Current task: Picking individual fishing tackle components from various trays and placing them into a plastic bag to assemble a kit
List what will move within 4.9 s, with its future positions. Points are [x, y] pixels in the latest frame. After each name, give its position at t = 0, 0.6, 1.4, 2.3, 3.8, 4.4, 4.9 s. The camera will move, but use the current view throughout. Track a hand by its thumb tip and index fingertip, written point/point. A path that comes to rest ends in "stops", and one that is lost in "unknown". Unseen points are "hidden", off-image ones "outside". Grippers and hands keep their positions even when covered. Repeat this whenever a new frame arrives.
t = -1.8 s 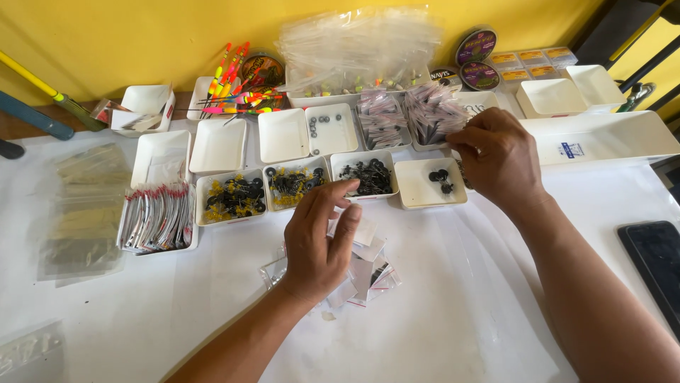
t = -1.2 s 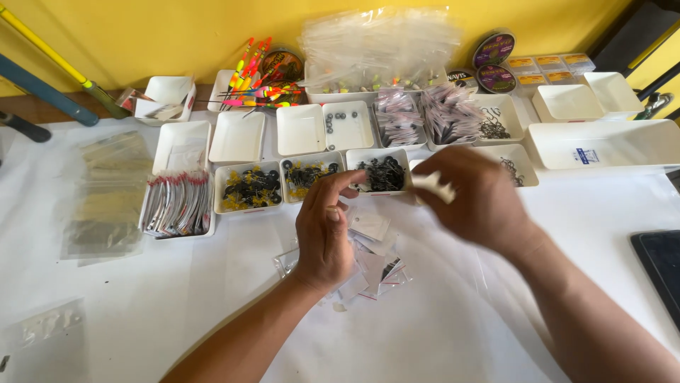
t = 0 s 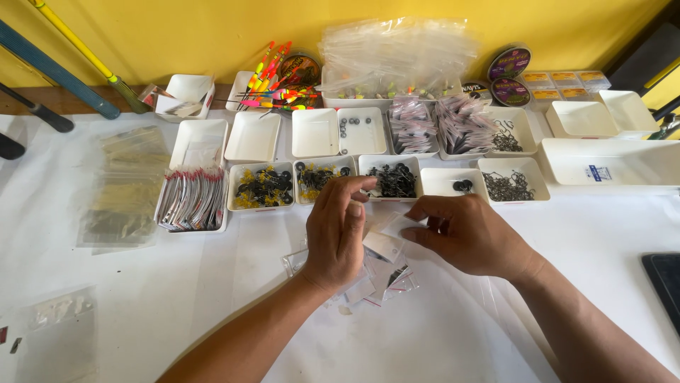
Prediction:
small clear zip bag: [391, 226] [385, 213] [392, 206] [402, 208] [393, 212] stops
black ring with small stopper beads: [458, 186] [458, 186] [458, 186] [458, 186] hidden [474, 171] [473, 170]
left hand: [349, 204]/[376, 180] [407, 226]/[390, 179] [405, 218]/[393, 175] [402, 220]/[406, 187] [409, 218]/[403, 187] stops
right hand: [408, 231]/[412, 230] [402, 215]/[410, 217] [422, 220]/[417, 198] [401, 212]/[403, 219] [460, 189]/[458, 180] [480, 167]/[483, 167] [480, 168]/[471, 161]

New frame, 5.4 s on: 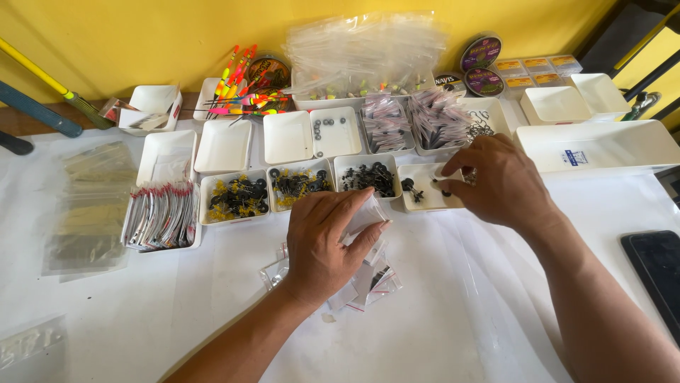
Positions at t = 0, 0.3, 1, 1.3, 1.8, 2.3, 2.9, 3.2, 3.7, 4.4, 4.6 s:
small clear zip bag: [367, 216] [367, 217] [377, 226] [380, 228] [384, 234] [385, 234] [387, 238] [362, 214] [364, 214] stops
black ring with small stopper beads: [445, 190] [434, 193] [408, 199] [415, 193] [398, 201] [395, 207] [407, 209] [404, 195] [398, 197] [376, 211] [375, 211]
left hand: [385, 224]/[374, 189] [385, 225]/[374, 190] [393, 237]/[389, 201] [394, 241]/[395, 206] [403, 252]/[408, 221] [403, 247]/[405, 214] [404, 251]/[410, 219] [378, 221]/[370, 186] [382, 221]/[370, 191] [384, 223]/[375, 194] [385, 223]/[375, 195]
right hand: [445, 179]/[446, 171] [439, 181]/[445, 179] [417, 201]/[414, 198] [426, 189]/[422, 184] [409, 197]/[401, 194] [406, 204]/[400, 195] [422, 204]/[421, 182] [424, 196]/[435, 166] [418, 195]/[426, 172] [395, 212]/[397, 190] [398, 208]/[400, 183]

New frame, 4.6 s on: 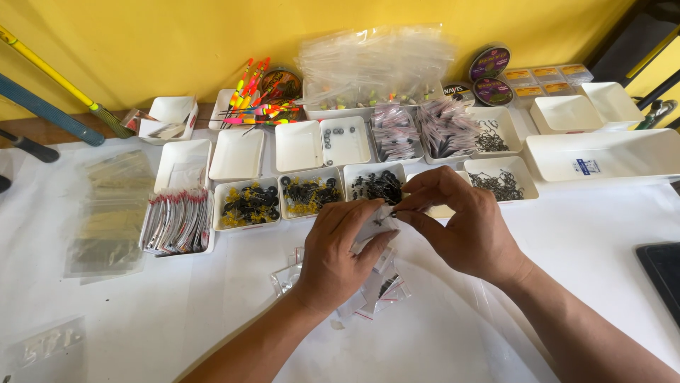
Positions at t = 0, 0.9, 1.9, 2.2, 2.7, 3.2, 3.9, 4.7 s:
small clear zip bag: [377, 223] [375, 221] [467, 141] [451, 138] [441, 137] [441, 142] hidden hidden
small clear zip bag: hidden hidden hidden hidden hidden [372, 258] [372, 258] [386, 229]
black ring with small stopper beads: [384, 219] [370, 224] hidden hidden hidden hidden hidden hidden
left hand: [393, 231]/[384, 203] [390, 229]/[378, 199] [391, 229]/[371, 190] [391, 230]/[373, 189] [390, 228]/[373, 187] [350, 212]/[356, 181] [355, 215]/[363, 185] [403, 248]/[393, 208]
right hand: [406, 216]/[408, 192] [396, 222]/[406, 203] [488, 144]/[488, 136] [462, 150]/[465, 135] [439, 141]/[444, 135] [430, 149]/[434, 140] [389, 250]/[388, 230] [399, 238]/[398, 209]

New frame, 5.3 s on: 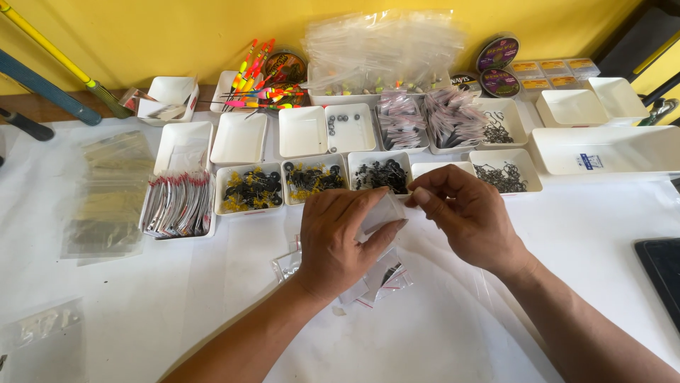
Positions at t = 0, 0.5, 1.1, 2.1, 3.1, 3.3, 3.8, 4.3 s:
small clear zip bag: [382, 214] [392, 217] [396, 223] [404, 244] [397, 230] [398, 225] stops
left hand: [402, 224]/[389, 190] [408, 232]/[401, 193] [410, 236]/[408, 197] [405, 238]/[416, 248] [414, 241]/[408, 208] [411, 238]/[409, 205] [415, 241]/[414, 212] [412, 239]/[412, 210]
right hand: [416, 193]/[414, 190] [416, 203]/[410, 207] [406, 224]/[409, 225] [417, 239]/[422, 250] [418, 232]/[421, 226] [416, 230]/[416, 206] [418, 228]/[408, 199] [414, 227]/[410, 194]

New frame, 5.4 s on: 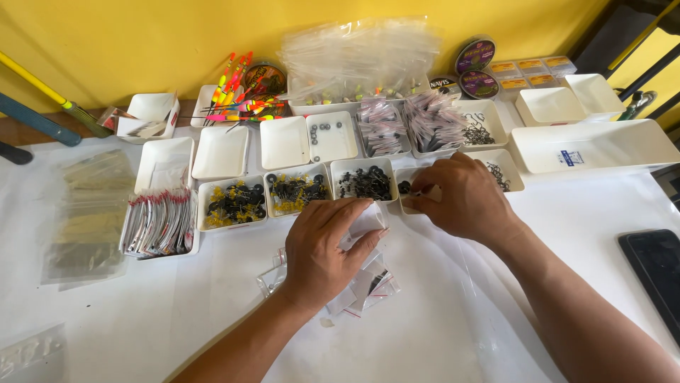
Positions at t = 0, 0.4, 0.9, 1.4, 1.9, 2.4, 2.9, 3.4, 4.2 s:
small clear zip bag: [367, 221] [367, 222] [381, 237] [385, 246] [386, 252] [388, 253] [384, 244] [381, 236] [385, 244]
black ring with small stopper beads: [406, 188] [421, 173] [403, 194] [391, 219] [393, 217] [407, 196] [399, 209] [433, 186] [427, 201]
left hand: [381, 230]/[372, 202] [381, 231]/[371, 203] [395, 252]/[394, 221] [396, 261]/[399, 229] [401, 264]/[403, 231] [400, 265]/[402, 236] [396, 256]/[398, 224] [391, 250]/[391, 216] [395, 256]/[398, 223]
right hand: [410, 201]/[415, 190] [436, 181]/[436, 176] [419, 197]/[411, 188] [404, 216]/[398, 215] [398, 226]/[393, 208] [415, 183]/[413, 178] [402, 202]/[402, 197] [433, 175]/[434, 173] [411, 230]/[411, 205]

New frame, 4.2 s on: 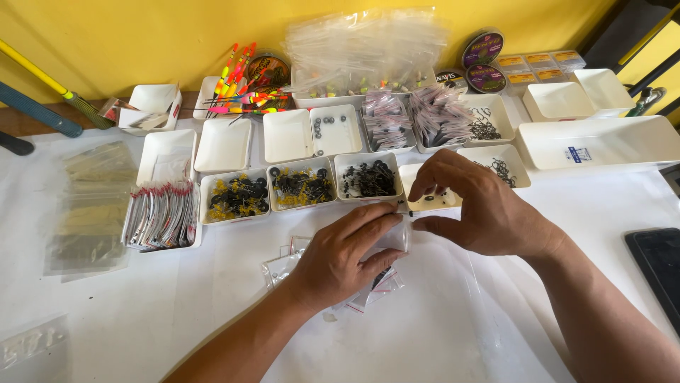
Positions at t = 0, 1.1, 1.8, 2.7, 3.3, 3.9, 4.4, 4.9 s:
black ring with small stopper beads: [433, 196] [412, 192] [425, 188] [411, 187] [399, 195] [406, 197] [401, 198] [400, 197]
right hand: [416, 225]/[417, 200] [414, 196]/[413, 186] [436, 182]/[435, 176] [406, 201]/[408, 192] [397, 207]/[397, 200] [404, 210]/[402, 187] [414, 196]/[413, 186] [410, 198]/[411, 185]

